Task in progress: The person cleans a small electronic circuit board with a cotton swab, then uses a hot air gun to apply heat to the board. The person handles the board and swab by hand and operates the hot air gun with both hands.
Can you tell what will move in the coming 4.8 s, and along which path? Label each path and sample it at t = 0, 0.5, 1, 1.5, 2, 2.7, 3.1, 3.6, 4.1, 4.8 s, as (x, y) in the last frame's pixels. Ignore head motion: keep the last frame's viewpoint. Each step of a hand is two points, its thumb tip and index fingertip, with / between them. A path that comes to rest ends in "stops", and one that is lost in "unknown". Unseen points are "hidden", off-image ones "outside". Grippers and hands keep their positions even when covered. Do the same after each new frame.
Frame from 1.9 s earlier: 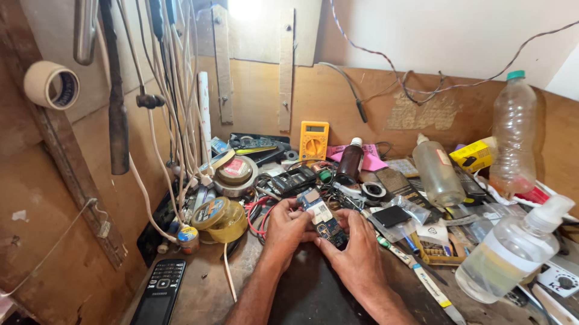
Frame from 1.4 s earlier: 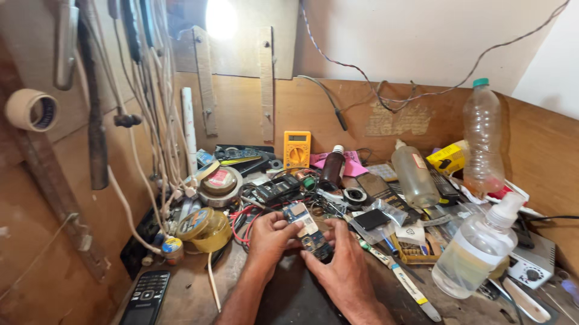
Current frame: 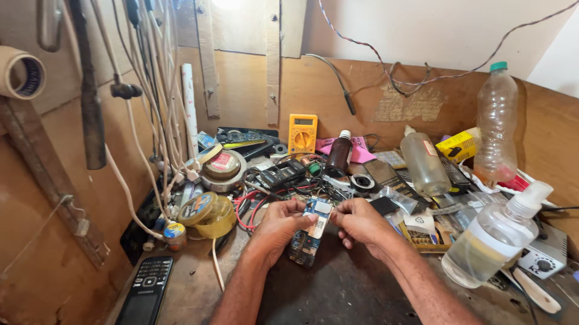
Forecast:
small blue circuit board: (311, 231) (306, 233) (310, 239) (311, 239) (311, 236) (308, 238) (308, 238) (310, 244) (307, 236) (306, 225)
thin metal tweezers: (333, 208) (332, 209) (337, 211) (334, 210) (343, 220) (342, 225) (343, 214) (338, 226) (333, 239) (335, 237)
left hand: (316, 219)/(316, 212) (316, 223)/(318, 213) (321, 230)/(320, 212) (322, 232)/(322, 214) (320, 227)/(322, 211) (320, 230)/(319, 211) (320, 232)/(321, 210) (321, 241)/(322, 216) (319, 227)/(319, 204) (314, 212)/(309, 186)
right hand: (329, 213)/(333, 223) (336, 209)/(336, 215) (338, 195)/(345, 217) (339, 215)/(335, 210) (338, 233)/(334, 221) (341, 239)/(337, 227) (354, 200)/(353, 211) (332, 205)/(321, 204) (343, 231)/(340, 247) (345, 224)/(358, 241)

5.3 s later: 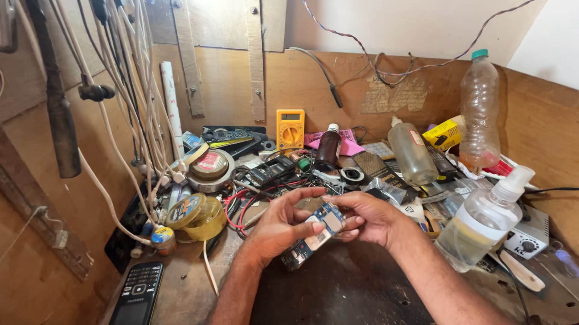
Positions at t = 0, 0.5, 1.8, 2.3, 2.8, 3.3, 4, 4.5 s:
small blue circuit board: (313, 236) (316, 248) (301, 230) (296, 226) (296, 215) (294, 206) (299, 217) (301, 215)
left hand: (321, 228)/(324, 190) (323, 245)/(321, 200) (308, 217)/(295, 190) (303, 212)/(289, 191) (291, 203)/(283, 193) (282, 199)/(268, 193) (279, 228)/(288, 192) (299, 229)/(282, 185)
right hand: (330, 198)/(336, 209) (322, 195)/(334, 210) (324, 217)/(328, 212) (323, 217)/(326, 207) (313, 218)/(319, 208) (305, 232)/(321, 194) (307, 234)/(321, 201) (338, 216)/(349, 196)

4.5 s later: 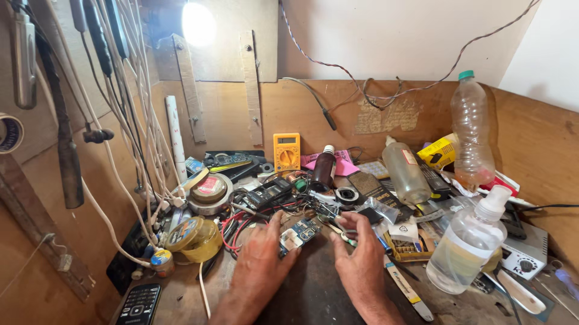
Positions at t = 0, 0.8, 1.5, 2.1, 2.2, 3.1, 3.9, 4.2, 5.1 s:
green and white toothbrush: (345, 237) (352, 218) (357, 205) (508, 49) (522, 44) (476, 137) outside outside hidden
clear plastic bottle with amber liquid: (471, 132) (471, 132) (471, 132) (471, 132) (471, 132) (462, 132) (551, 79) (558, 81) outside
green bottle cap: (466, 75) (466, 75) (466, 75) (466, 75) (466, 75) (447, 76) hidden hidden hidden
left hand: (295, 251)/(277, 207) (296, 249)/(275, 213) (293, 250)/(275, 215) (293, 255)/(277, 217) (294, 251)/(278, 214) (303, 246)/(283, 216) (298, 243)/(283, 218) (285, 233)/(277, 212) (304, 221)/(299, 206)
right hand: (333, 236)/(343, 217) (345, 245)/(346, 228) (338, 215)/(350, 213) (454, 90)/(464, 101) (479, 68)/(500, 85) (447, 160)/(486, 159) (509, 89)/(527, 94) (512, 101)/(525, 103) outside/(560, 135)

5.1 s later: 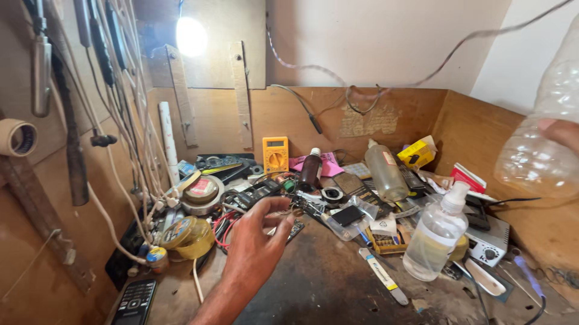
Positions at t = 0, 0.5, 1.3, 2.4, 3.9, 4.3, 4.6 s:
green and white toothbrush: hidden hidden (348, 231) (356, 188) (343, 230) (369, 196) (367, 205)
clear plastic bottle with amber liquid: (552, 122) (560, 129) (281, 192) (282, 230) (270, 220) stops
green bottle cap: hidden (540, 5) (312, 139) (338, 208) (328, 244) (335, 254) (335, 254)
left hand: (290, 218)/(286, 205) (298, 238)/(297, 227) (291, 242)/(254, 180) (283, 250)/(270, 215) (275, 244)/(257, 199) (276, 245)/(260, 202) (277, 249)/(260, 204)
right hand: (533, 130)/(517, 138) (552, 151)/(541, 155) (305, 242)/(310, 231) (336, 196)/(340, 203) (325, 253)/(335, 237) (372, 215)/(370, 199) (373, 214)/(378, 201)

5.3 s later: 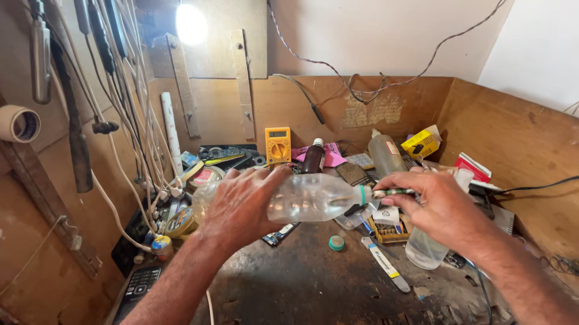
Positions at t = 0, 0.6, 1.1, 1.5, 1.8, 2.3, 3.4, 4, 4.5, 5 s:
green and white toothbrush: (384, 192) (367, 198) (359, 200) (366, 189) (368, 183) (335, 233) (358, 155) (346, 163) (341, 164) (339, 164)
clear plastic bottle with amber liquid: (280, 199) (269, 197) (263, 198) (257, 191) (259, 164) (255, 191) (275, 213) stops
green bottle cap: (337, 243) (337, 243) (337, 243) (337, 243) (337, 243) (333, 240) (337, 165) (331, 179) stops
left hand: (289, 225)/(289, 166) (270, 219)/(282, 167) (271, 215)/(277, 168) (271, 221)/(265, 162) (273, 200)/(242, 146) (275, 222)/(242, 176) (284, 238)/(266, 190) stops
right hand: (386, 201)/(380, 186) (375, 205)/(366, 193) (366, 205)/(356, 194) (370, 199)/(366, 191) (370, 198)/(367, 199) (323, 247)/(338, 236) (336, 174)/(326, 161) (330, 173)/(331, 173) (331, 173)/(334, 180) (325, 172)/(336, 182)

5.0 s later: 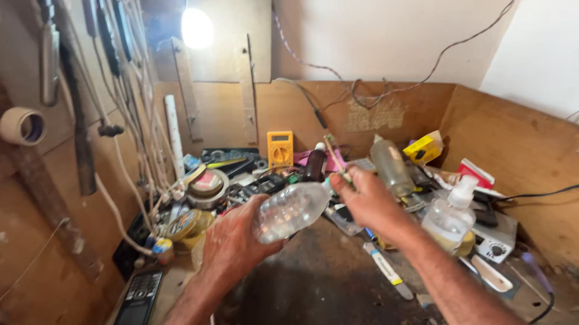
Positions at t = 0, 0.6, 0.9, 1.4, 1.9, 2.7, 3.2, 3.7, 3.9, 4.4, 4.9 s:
green and white toothbrush: (342, 170) (349, 222) (368, 224) (359, 229) (361, 227) (346, 220) (325, 223) (307, 235) (306, 236) (311, 233) (312, 229)
clear plastic bottle with amber liquid: (279, 217) (280, 145) (329, 127) (360, 134) (362, 143) stops
green bottle cap: (331, 183) (289, 53) (319, 55) (360, 75) (359, 87) stops
left hand: (283, 243)/(267, 196) (306, 146)/(262, 132) (353, 126)/(313, 126) (383, 133)/(339, 123) (381, 150)/(336, 128) (291, 239)/(276, 208) (289, 241)/(269, 201) (288, 240)/(264, 201) stops
right hand: (329, 177)/(339, 187) (342, 223)/(339, 225) (360, 223)/(354, 231) (352, 225)/(353, 234) (355, 224)/(353, 232) (347, 226)/(347, 215) (328, 228)/(327, 219) (314, 243)/(310, 229) stops

